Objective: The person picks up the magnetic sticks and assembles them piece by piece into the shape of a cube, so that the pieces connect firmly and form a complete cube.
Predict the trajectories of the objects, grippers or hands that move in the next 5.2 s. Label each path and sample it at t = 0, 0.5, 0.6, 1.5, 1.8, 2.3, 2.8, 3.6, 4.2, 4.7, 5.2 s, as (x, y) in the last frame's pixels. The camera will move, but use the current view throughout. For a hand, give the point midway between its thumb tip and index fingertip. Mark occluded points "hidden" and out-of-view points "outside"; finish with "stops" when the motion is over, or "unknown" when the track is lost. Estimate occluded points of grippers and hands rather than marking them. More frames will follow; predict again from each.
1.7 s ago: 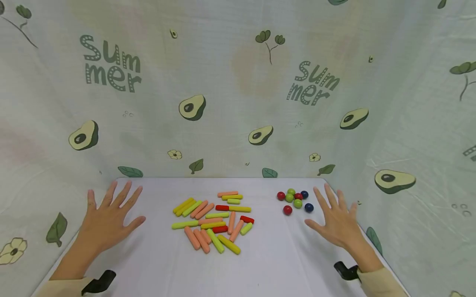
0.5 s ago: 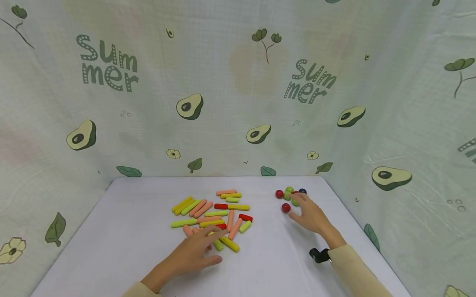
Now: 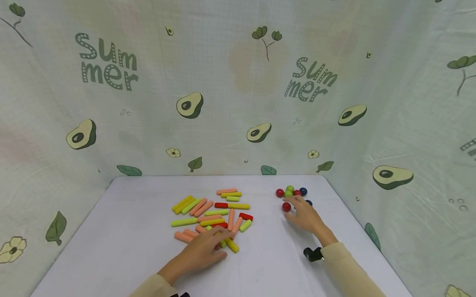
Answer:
yellow magnetic stick: (230, 243) (228, 238) (228, 236) (229, 234) (231, 230) (231, 229) (230, 234) (231, 239) (231, 242) (232, 245) (227, 251)
red magnetic ball: (286, 207) (286, 207) (286, 207) (286, 210) (285, 212) (278, 215) (265, 229) (249, 238) (246, 239) (244, 236) (240, 235)
left hand: (231, 248) (229, 242) (229, 240) (232, 236) (234, 234) (233, 234) (231, 239) (233, 244) (232, 247) (234, 250) (235, 249)
right hand: (287, 210) (287, 212) (286, 212) (287, 214) (286, 214) (278, 219) (265, 232) (248, 243) (245, 243) (245, 241) (240, 240)

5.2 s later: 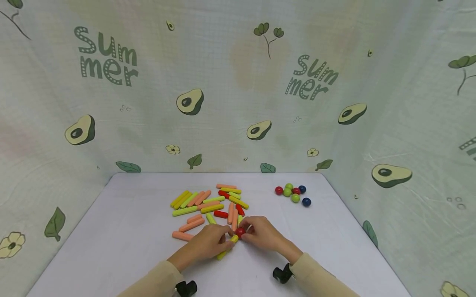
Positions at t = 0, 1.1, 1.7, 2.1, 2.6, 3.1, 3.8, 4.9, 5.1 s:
red magnetic ball: (240, 233) (235, 236) (235, 234) (234, 233) stops
yellow magnetic stick: (238, 202) (238, 202) (238, 202) (238, 202) (247, 205) (248, 204) (250, 204) (249, 227) (246, 229)
left hand: (235, 246) (235, 239) (237, 238) (236, 237) stops
right hand: (240, 237) (240, 238) (248, 206) (244, 206) (252, 210) (247, 207) (250, 208) (247, 231) (245, 234)

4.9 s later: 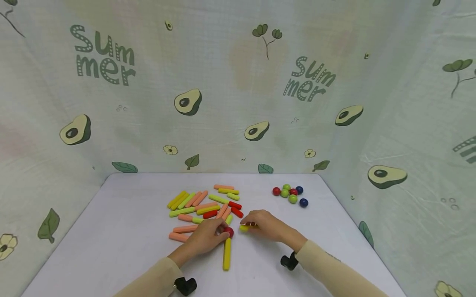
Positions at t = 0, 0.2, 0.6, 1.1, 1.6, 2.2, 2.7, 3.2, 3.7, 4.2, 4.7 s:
yellow magnetic stick: (227, 254) (227, 254) (227, 255) (225, 255) (221, 258) (216, 259) stops
red magnetic ball: (228, 233) (229, 233) (229, 233) (225, 233) (221, 234) (219, 234) stops
yellow magnetic stick: (247, 228) (244, 230) (242, 233) (241, 233) (238, 234) (235, 234) stops
blue magnetic ball: (303, 202) (303, 202) (303, 202) (303, 202) (303, 202) (303, 202) (304, 202) (304, 202) (299, 206) (272, 218) (255, 226)
right hand: (245, 232) (242, 235) (239, 237) (245, 236) (242, 238) (246, 233) (293, 204) (306, 205) (300, 210) (273, 221) (255, 229)

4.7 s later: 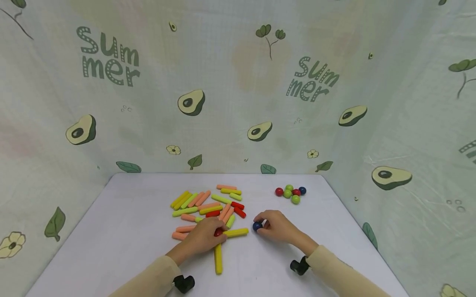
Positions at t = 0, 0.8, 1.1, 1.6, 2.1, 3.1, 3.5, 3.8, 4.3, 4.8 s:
yellow magnetic stick: (219, 257) (218, 257) (220, 260) (227, 267) (232, 273) (233, 277) stops
red magnetic ball: (219, 233) (218, 233) (218, 235) (218, 246) (217, 255) (214, 264) (213, 269) stops
yellow magnetic stick: (236, 233) (235, 233) (234, 233) (235, 235) (231, 240) (224, 245) (222, 249) stops
blue magnetic ball: (257, 226) (251, 228) (250, 227) (246, 225) (241, 226) (231, 227) (229, 230) (229, 230) (226, 230) (223, 231)
right hand: (257, 229) (251, 232) (250, 231) (247, 229) (243, 230) (233, 231) (234, 229) (241, 218) (243, 212) (241, 199)

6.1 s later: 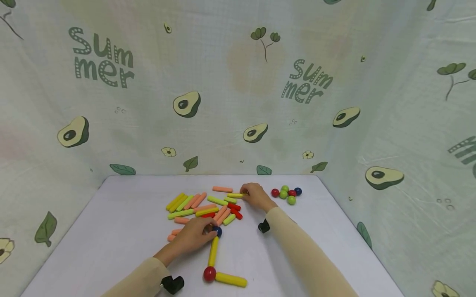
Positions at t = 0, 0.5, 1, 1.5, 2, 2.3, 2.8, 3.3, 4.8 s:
yellow magnetic stick: (237, 196) (237, 201) (241, 224) (233, 232) (230, 231) stops
green magnetic ball: (292, 200) (292, 200) (292, 200) (292, 200) (292, 200) (292, 200) (292, 200) (292, 200) (281, 206)
right hand: (241, 198) (247, 204) (246, 228) (239, 235) (236, 233) (236, 233) (232, 235) (245, 227) (282, 208)

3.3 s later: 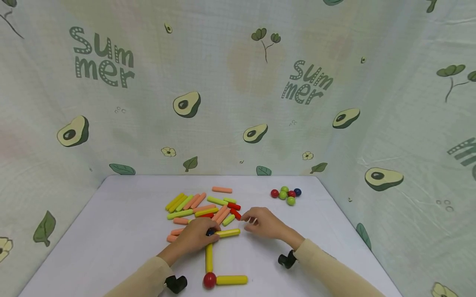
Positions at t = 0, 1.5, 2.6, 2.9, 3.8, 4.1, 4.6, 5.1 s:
yellow magnetic stick: (232, 280) (229, 281) (229, 275) (229, 274) (229, 268) (229, 264) (228, 260) (229, 257)
yellow magnetic stick: (209, 257) (208, 258) (207, 252) (208, 254) (208, 236) (208, 233) (208, 230) (208, 228)
blue magnetic ball: (211, 232) (210, 232) (210, 228) (210, 229) (208, 228) (208, 224) stops
yellow magnetic stick: (228, 233) (228, 234) (227, 230) (227, 229) (226, 227) (225, 224) stops
green magnetic ball: (291, 200) (280, 207) (243, 227) (243, 227) (243, 225) stops
left hand: (221, 240) (221, 240) (220, 236) (221, 236) (226, 277) (226, 271) (226, 267) (226, 265)
right hand: (244, 227) (282, 209) (243, 231) (243, 230) (243, 228) (241, 226) (247, 219) (285, 198)

